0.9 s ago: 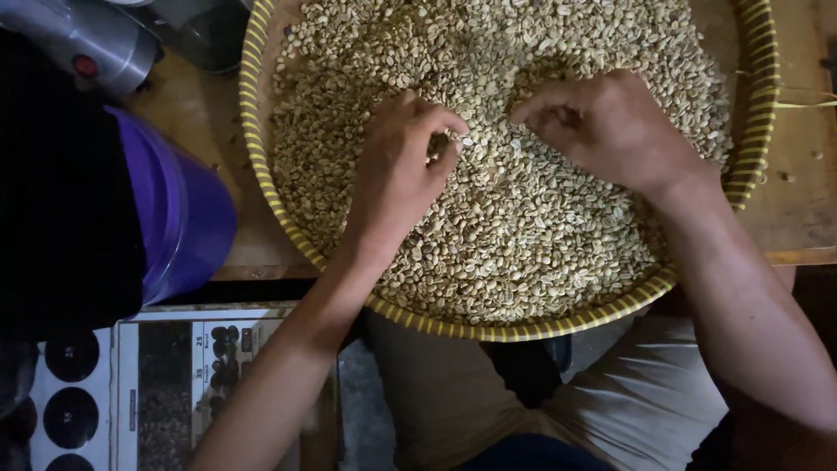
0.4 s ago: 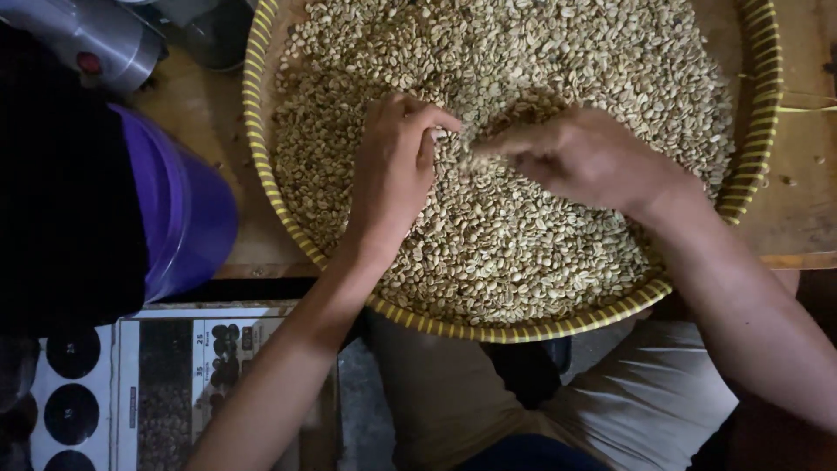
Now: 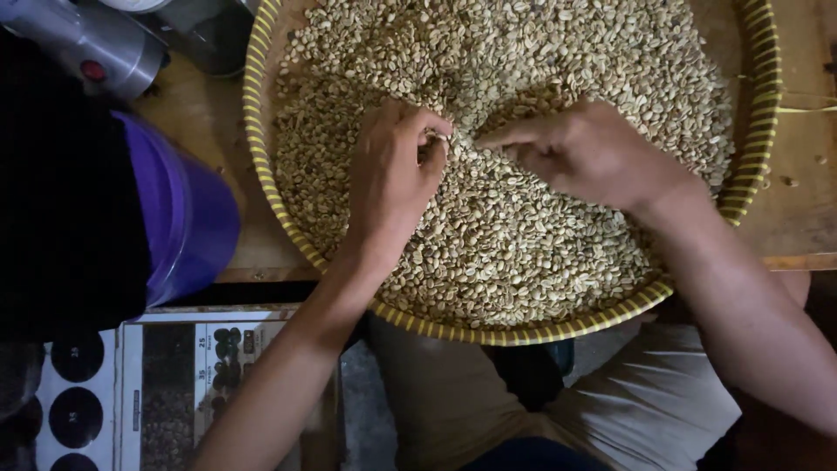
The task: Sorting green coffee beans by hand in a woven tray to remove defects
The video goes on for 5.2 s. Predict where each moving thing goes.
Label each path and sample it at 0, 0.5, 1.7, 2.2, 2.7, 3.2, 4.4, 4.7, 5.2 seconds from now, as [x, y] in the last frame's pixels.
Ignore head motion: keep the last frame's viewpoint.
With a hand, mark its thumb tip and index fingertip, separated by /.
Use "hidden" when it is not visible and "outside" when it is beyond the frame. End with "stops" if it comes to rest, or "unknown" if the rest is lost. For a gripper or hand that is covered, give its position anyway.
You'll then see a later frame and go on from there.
left hand: [437, 144]/[440, 130] [415, 128]/[419, 117] [478, 179]/[480, 153] [481, 171]/[490, 139] [456, 154]/[468, 135] [469, 152]/[473, 138] [481, 166]/[482, 153] [502, 206]/[508, 180] [464, 155]/[467, 140]
right hand: [519, 157]/[483, 151] [539, 120]/[510, 121] [532, 122]/[522, 109] [576, 110]/[552, 99] [523, 176]/[506, 168] [581, 122]/[562, 108] [541, 157]/[536, 144] [567, 127]/[555, 119] [615, 92]/[613, 90]

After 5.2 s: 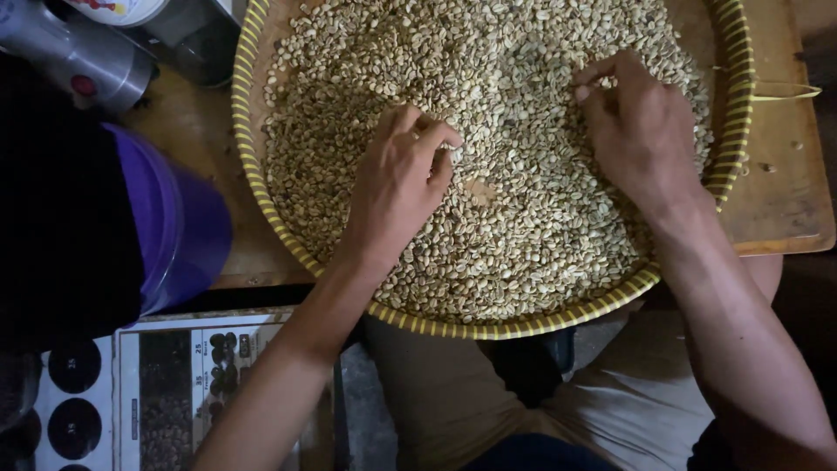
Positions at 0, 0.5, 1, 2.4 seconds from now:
left hand: [446, 153]/[449, 139] [446, 157]/[450, 138] [471, 182]/[474, 167] [481, 165]/[493, 145]
right hand: [589, 87]/[587, 85] [514, 164]/[538, 149] [532, 130]/[548, 118] [573, 110]/[563, 94]

